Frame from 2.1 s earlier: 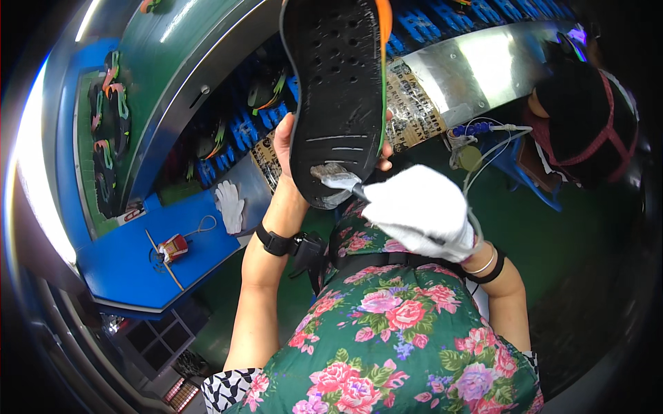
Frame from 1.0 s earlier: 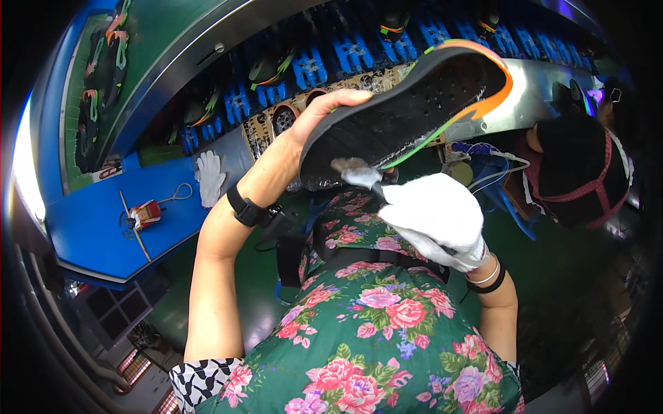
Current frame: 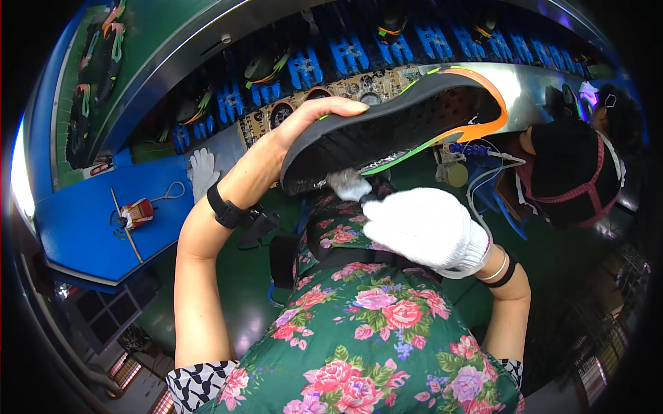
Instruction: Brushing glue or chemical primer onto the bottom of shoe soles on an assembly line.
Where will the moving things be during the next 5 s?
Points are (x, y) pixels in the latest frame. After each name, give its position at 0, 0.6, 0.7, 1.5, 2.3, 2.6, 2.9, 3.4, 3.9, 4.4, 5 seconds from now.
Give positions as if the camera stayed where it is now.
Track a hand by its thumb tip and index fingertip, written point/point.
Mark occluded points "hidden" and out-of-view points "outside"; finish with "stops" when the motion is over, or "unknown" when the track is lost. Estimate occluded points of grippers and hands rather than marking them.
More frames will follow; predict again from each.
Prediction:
black shoe sole with orange and green trim: (394, 129) (383, 94) (383, 92) (371, 117) (244, 63) (184, 59) (152, 33) outside outside outside outside
glue brush with black handle and feed tube: (370, 200) (345, 204) (355, 181) (425, 85) (447, 171) (434, 162) (425, 157) (403, 152) (395, 153) (425, 139) (500, 142)
left hand: (348, 101)/(370, 114) (315, 82)/(359, 85) (314, 82)/(357, 81) (335, 112)/(385, 119) (179, 100)/(278, 45) (126, 120)/(220, 39) (99, 70)/outside (150, 29)/(172, 13) outside/(136, 3) outside unknown
right hand: (389, 237)/(372, 227) (369, 230)/(364, 221) (371, 212)/(371, 204) (424, 120)/(420, 103) (465, 181)/(467, 166) (452, 170)/(447, 154) (444, 166)/(441, 151) (421, 161)/(418, 146) (413, 161)/(410, 148) (439, 148)/(436, 137) (506, 154)/(503, 146)

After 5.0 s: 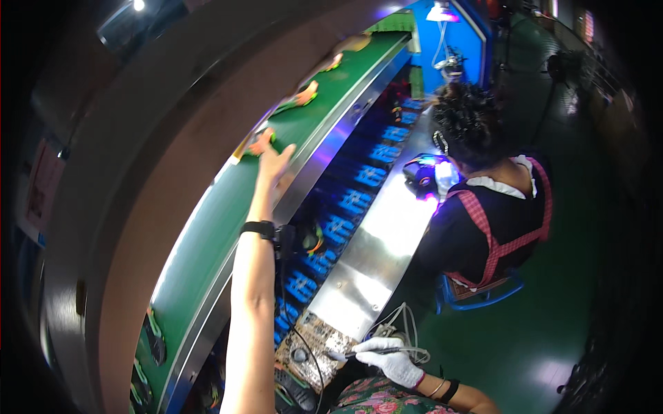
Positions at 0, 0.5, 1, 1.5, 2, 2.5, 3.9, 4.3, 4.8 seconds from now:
black shoe sole with orange and green trim: (260, 142) (261, 162) (225, 301) (267, 333) (267, 382) (270, 378) (275, 366) (271, 363) (258, 367)
glue brush with black handle and feed tube: (349, 355) (369, 326) (334, 332) (310, 347) (273, 374) (255, 360) (268, 374) (275, 385) (279, 383)
left hand: (289, 146)/(256, 126) (247, 191)/(242, 184) (236, 335)/(217, 325) (287, 348)/(294, 325) (254, 373)/(290, 364) (256, 378)/(283, 353) (264, 371)/(301, 351) (255, 371)/(300, 359) (247, 375)/(283, 358)
right hand: (360, 357)/(356, 352) (380, 329)/(377, 323) (345, 332)/(343, 329) (324, 352)/(321, 346) (284, 382)/(284, 377) (275, 379)/(257, 372) (281, 391)/(270, 386) (287, 397)/(276, 394) (293, 393)/(284, 387)

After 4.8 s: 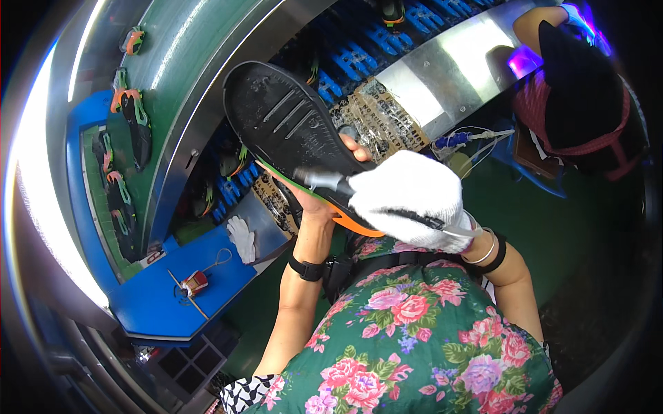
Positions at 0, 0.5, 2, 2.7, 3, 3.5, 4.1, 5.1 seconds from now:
black shoe sole with orange and green trim: (304, 148) (295, 143) (303, 128) (293, 125) (289, 125) (285, 122) (288, 116) (286, 115)
glue brush with black handle and feed tube: (346, 185) (351, 207) (383, 202) (389, 201) (394, 201) (394, 204) (391, 210) (384, 217)
left hand: (268, 172)/(342, 141) (250, 173)/(336, 136) (247, 159)/(344, 126) (265, 150)/(340, 121) (259, 161)/(341, 121) (259, 156)/(342, 117) (264, 155)/(342, 110) (274, 147)/(345, 107)
right hand: (369, 210)/(361, 195) (372, 231)/(364, 225) (405, 220)/(402, 209) (410, 219)/(410, 211) (412, 221)/(411, 206) (414, 229)/(409, 215) (419, 248)/(400, 234) (420, 254)/(390, 243)

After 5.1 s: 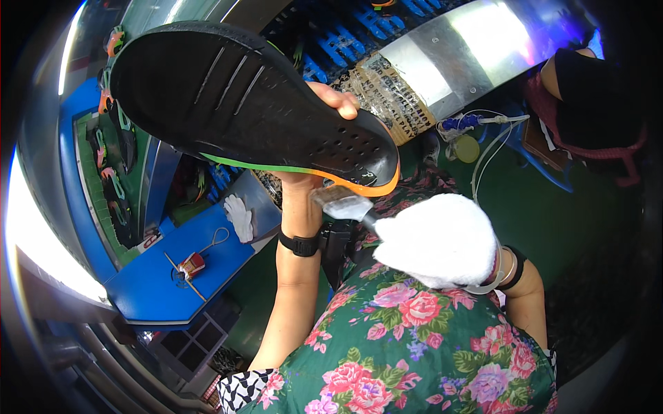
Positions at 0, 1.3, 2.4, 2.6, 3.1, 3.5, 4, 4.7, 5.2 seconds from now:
black shoe sole with orange and green trim: (256, 110) (246, 115) (267, 102) (262, 100) (320, 79) (364, 90) (432, 66) (435, 39) (441, 65)
glue brush with black handle and feed tube: (371, 219) (372, 218) (393, 198) (397, 191) (409, 174) (431, 152) (466, 146) (475, 130) (466, 154)
left hand: (244, 148)/(327, 95) (249, 137)/(319, 99) (264, 139)/(338, 102) (286, 130)/(349, 113) (214, 96)/(338, 34) (301, 53)/(366, 44) (322, 144)/(326, 81) (374, 189)/(389, 149) (231, 164)/(286, 35)
right hand: (407, 262)/(374, 249) (397, 253)/(381, 249) (414, 219)/(413, 215) (418, 214)/(416, 204) (431, 188)/(426, 172) (460, 127)/(410, 105) (491, 119)/(445, 88) (503, 112)/(457, 73) (493, 148)/(454, 105)

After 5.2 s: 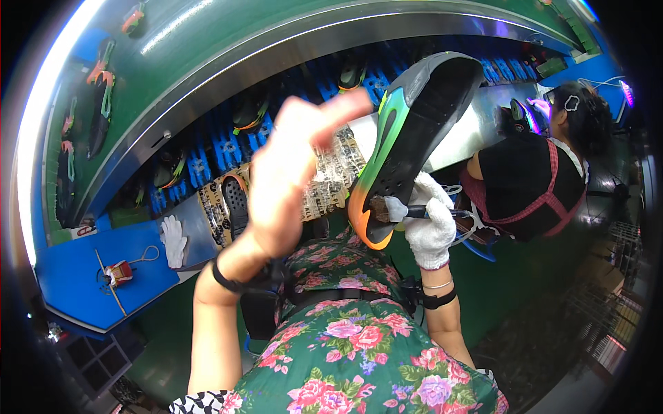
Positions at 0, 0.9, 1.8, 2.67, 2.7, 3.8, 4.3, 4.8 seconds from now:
black shoe sole with orange and green trim: (410, 145) (382, 151) (276, 126) (366, 163) (365, 165) (355, 156) (348, 178) (341, 164)
glue brush with black handle and feed tube: (413, 211) (401, 225) (340, 232) (339, 247) (337, 255) (359, 202) (391, 151) (366, 146)
left hand: (309, 160)/(357, 99) (250, 137)/(269, 106) (198, 162)/(318, 137) (296, 139)/(364, 158) (303, 138)/(363, 159) (308, 112)/(358, 126) (312, 139)/(369, 170) (311, 151)/(354, 153)
right hand: (435, 208)/(410, 175) (420, 217)/(392, 184) (346, 257)/(343, 241) (350, 271)/(338, 263) (349, 274)/(338, 265) (369, 195)/(368, 188) (401, 144)/(399, 138) (377, 171)/(377, 149)

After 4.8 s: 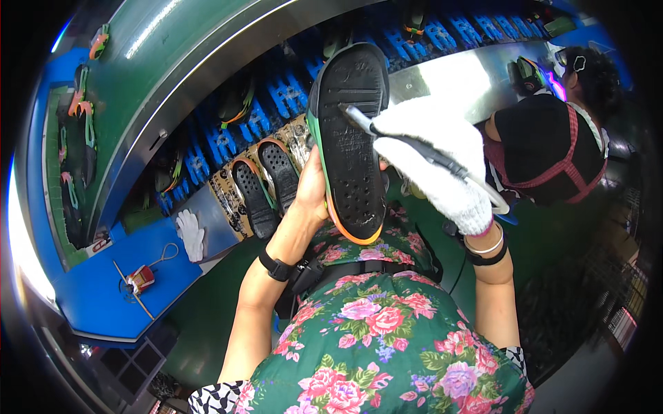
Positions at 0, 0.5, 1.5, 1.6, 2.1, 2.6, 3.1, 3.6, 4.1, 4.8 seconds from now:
black shoe sole with orange and green trim: (350, 143) (354, 156) (334, 140) (332, 140) (337, 140) (319, 137) (296, 120) (274, 122) (272, 126) (311, 114)
glue brush with black handle and feed tube: (375, 128) (375, 171) (372, 157) (370, 153) (323, 144) (350, 129) (320, 193) (333, 188) (348, 187) (340, 197)
left hand: (317, 133)/(363, 130) (355, 170)/(371, 161) (294, 143)/(371, 120) (296, 140)/(375, 124) (313, 153)/(361, 144) (285, 144)/(356, 121) (267, 142)/(355, 109) (245, 137)/(324, 90) (229, 136)/(311, 88) (254, 123)/(342, 99)
right hand: (389, 155)/(387, 131) (396, 203)/(381, 189) (396, 190)/(395, 176) (398, 188)/(394, 174) (349, 195)/(335, 167) (370, 178)/(360, 156) (346, 223)/(335, 213) (351, 220)/(342, 209) (366, 216)/(365, 199) (363, 226)/(349, 214)

